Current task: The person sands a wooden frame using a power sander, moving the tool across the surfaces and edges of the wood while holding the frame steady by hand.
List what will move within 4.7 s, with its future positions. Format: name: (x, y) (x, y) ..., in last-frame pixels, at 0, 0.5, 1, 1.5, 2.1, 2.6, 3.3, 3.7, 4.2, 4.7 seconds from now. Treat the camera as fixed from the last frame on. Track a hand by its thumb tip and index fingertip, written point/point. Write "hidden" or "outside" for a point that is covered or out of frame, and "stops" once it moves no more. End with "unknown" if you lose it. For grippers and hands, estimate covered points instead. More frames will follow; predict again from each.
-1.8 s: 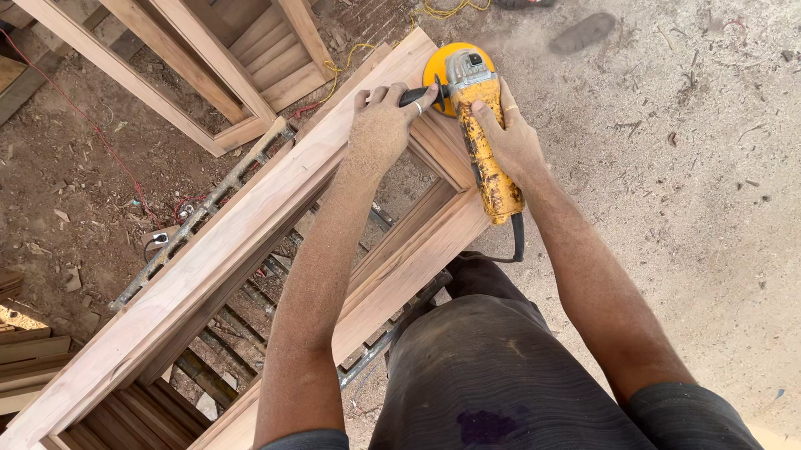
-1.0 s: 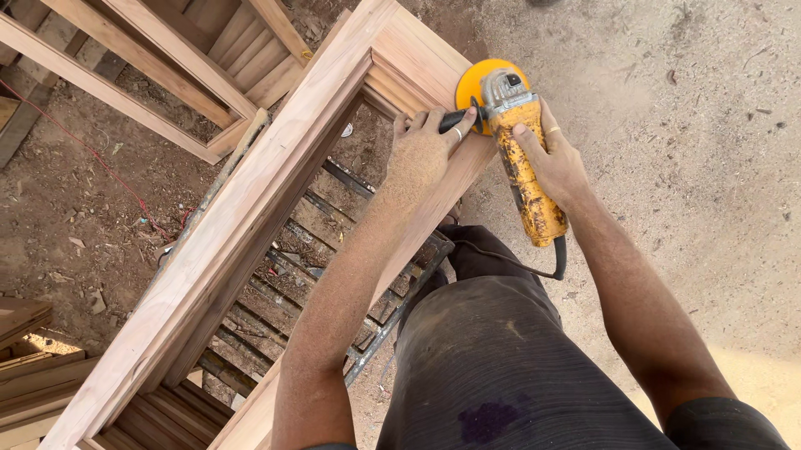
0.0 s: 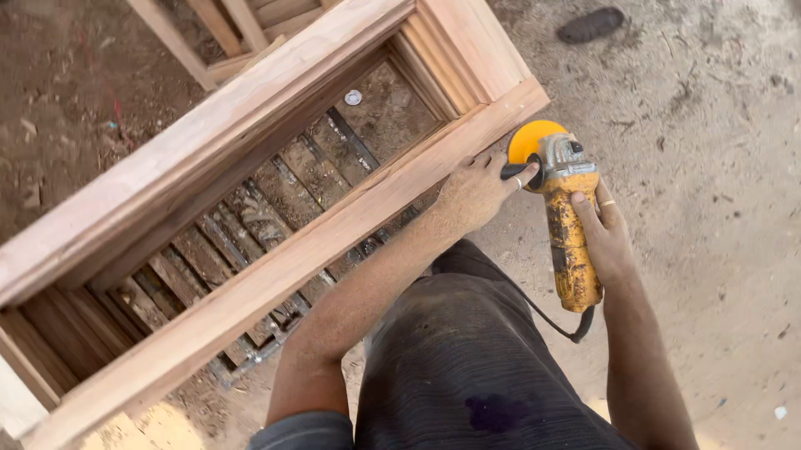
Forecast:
yellow power sander: (567, 212) (430, 201) (215, 318) (111, 386) (98, 395) (129, 376) (207, 313) (172, 359) (70, 354) (55, 279)
left hand: (503, 192)/(534, 170) (380, 205)/(390, 174) (198, 363)/(166, 342) (111, 433)/(74, 423) (105, 439)/(67, 432) (135, 421)/(94, 409) (197, 358)/(162, 338) (167, 409)/(132, 395) (52, 405)/(27, 385) (16, 318)/outside
right hand: (578, 198)/(581, 178) (423, 187)/(418, 156) (189, 322)/(184, 271) (78, 404)/(74, 354) (58, 418)/(44, 374) (93, 396)/(88, 346) (177, 321)/(175, 269) (144, 373)/(137, 322) (18, 377)/(22, 322) outside

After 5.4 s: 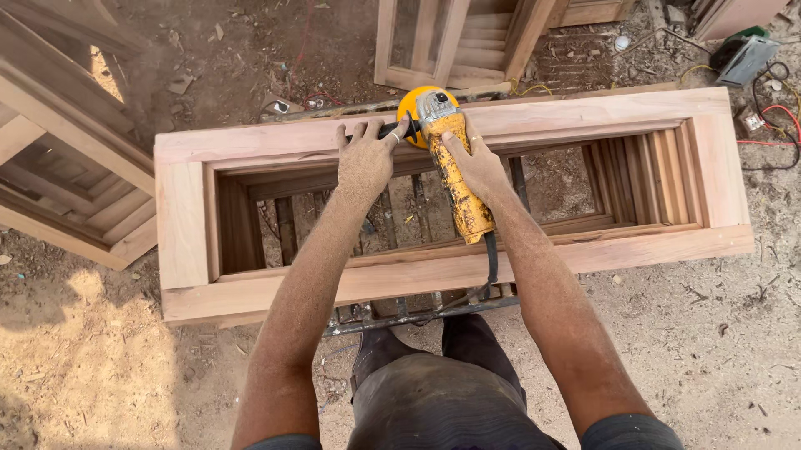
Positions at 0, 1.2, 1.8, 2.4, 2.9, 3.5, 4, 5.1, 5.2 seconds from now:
yellow power sander: (452, 159) (671, 183) (709, 302) (554, 307) (384, 287) (431, 285) (651, 331) (708, 436) (704, 436)
left hand: (386, 150)/(405, 123) (611, 148)/(644, 133) (651, 258)/(689, 247) (488, 291)/(518, 262) (312, 301)/(326, 269) (362, 299)/(377, 266) (594, 296)/(626, 285) (526, 293)/(537, 238) (485, 282)/(485, 220)
right hand: (445, 136)/(470, 118) (701, 155)/(715, 147) (736, 290)/(747, 279) (560, 297)/(580, 270) (381, 287)/(399, 243) (429, 280)/(446, 237) (644, 329)/(663, 302) outside/(688, 411) outside/(685, 411)

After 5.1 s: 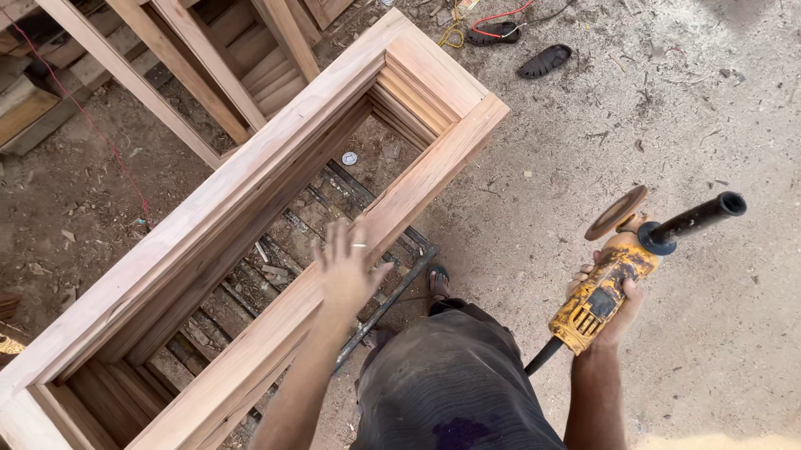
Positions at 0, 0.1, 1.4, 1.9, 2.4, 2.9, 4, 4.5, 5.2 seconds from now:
yellow power sander: (618, 269) (618, 270) (613, 298) (610, 324) (617, 313) (634, 274) (631, 180) (526, 181) (432, 184)
long rectangular wooden frame: (248, 256) (243, 260) (251, 196) (237, 211) (260, 239) (277, 246) (278, 265) stops
left hand: (393, 266)/(363, 219) (360, 281)/(318, 236) (152, 238)/(92, 234) (171, 161)/(143, 185) (242, 197)/(196, 173) (359, 293)/(316, 253) (597, 274)/(566, 214) (536, 289)/(504, 226) (466, 283)/(442, 240)
right hand: (629, 283)/(597, 257) (629, 283)/(597, 257) (625, 310)/(601, 277) (620, 337)/(599, 306) (629, 329)/(605, 300) (649, 287)/(621, 257) (654, 185)/(611, 150) (547, 184)/(512, 175) (432, 201)/(431, 177)

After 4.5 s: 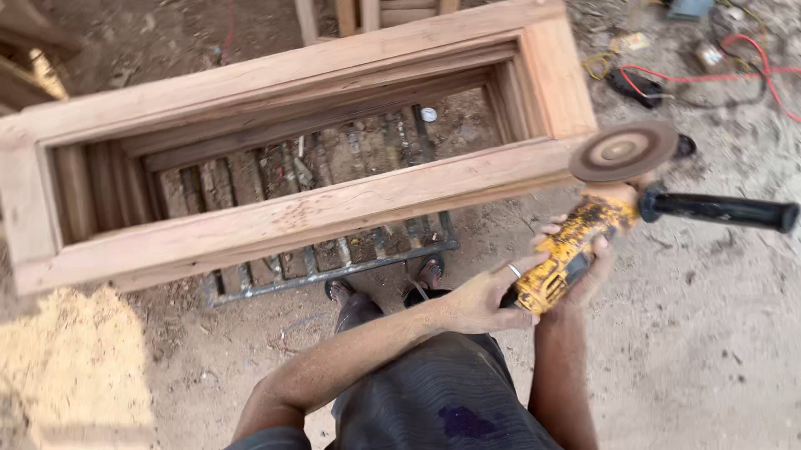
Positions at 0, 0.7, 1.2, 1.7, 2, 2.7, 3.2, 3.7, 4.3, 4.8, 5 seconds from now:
yellow power sander: (588, 229) (511, 175) (279, 229) (223, 247) (171, 241) (175, 259) (211, 267) (213, 263) (136, 210) (130, 117) (140, 112)
left hand: (532, 323)/(545, 253) (472, 279)/(474, 231) (231, 294)/(210, 287) (210, 305)/(185, 289) (168, 294)/(142, 269) (178, 317)/(150, 287) (213, 326)/(188, 294) (196, 320)/(175, 284) (111, 255)/(93, 228) (75, 146)/(73, 116) (87, 142)/(85, 112)
right hand: (602, 244)/(571, 218) (501, 190)/(508, 170) (322, 250)/(308, 166) (259, 265)/(211, 201) (204, 258)/(143, 198) (202, 279)/(143, 222) (239, 287)/(187, 230) (212, 280)/(200, 217) (115, 207)/(123, 164) (82, 106)/(100, 63) (99, 99)/(115, 59)

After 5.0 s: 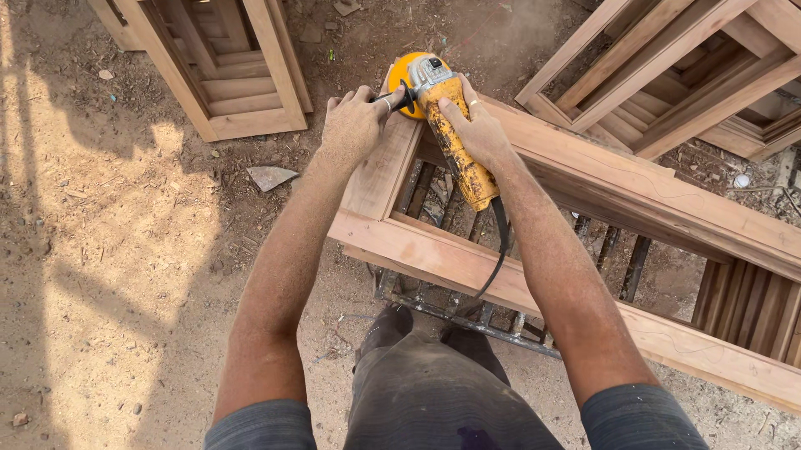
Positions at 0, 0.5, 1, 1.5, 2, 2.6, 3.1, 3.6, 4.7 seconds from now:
yellow power sander: (448, 124) (496, 151) (581, 192) (559, 165) (439, 127) (407, 178) (375, 230) (376, 296) (433, 156)
left hand: (383, 114)/(401, 91) (433, 134)/(455, 113) (518, 161)/(547, 144) (502, 132)/(527, 121) (376, 124)/(392, 105) (345, 186)/(355, 160) (321, 259)/(320, 226) (321, 330)/(317, 298) (369, 153)/(388, 130)
right hand: (441, 102)/(464, 71) (494, 127)/(519, 102) (589, 168)/(609, 150) (563, 141)/(570, 123) (433, 106)/(451, 74) (397, 166)/(414, 130) (366, 226)/(378, 183) (370, 302)/(373, 252) (426, 138)/(450, 111)

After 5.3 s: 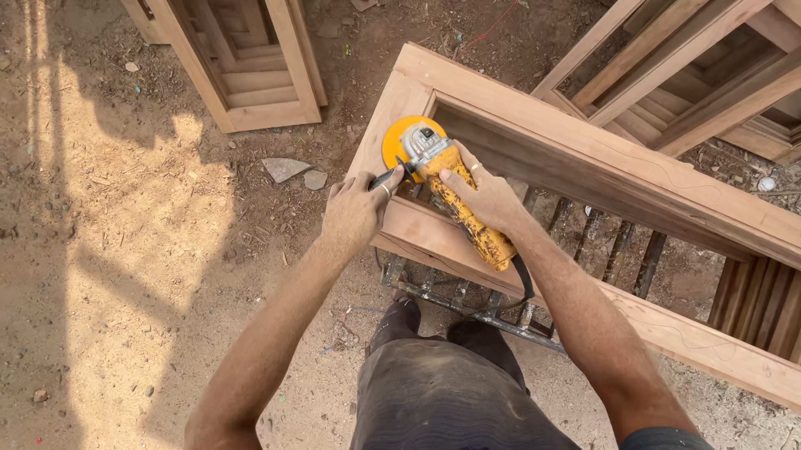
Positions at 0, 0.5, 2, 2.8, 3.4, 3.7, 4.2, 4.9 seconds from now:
yellow power sander: (448, 186) (443, 214) (452, 249) (458, 269) (463, 274) (458, 259) (484, 274) (488, 113)
left hand: (383, 198)/(402, 168) (398, 217)/(406, 193) (382, 250)/(405, 222) (393, 276)/(414, 246) (394, 274)/(419, 243) (391, 262)/(411, 230) (414, 277)/(440, 249) (429, 93)/(453, 74)
right hand: (443, 171)/(459, 138) (435, 204)/(435, 179) (451, 245)/(479, 212) (458, 267)/(486, 230) (465, 271)/(494, 240) (455, 255)/(482, 239) (485, 274)/(513, 246) (490, 90)/(515, 86)

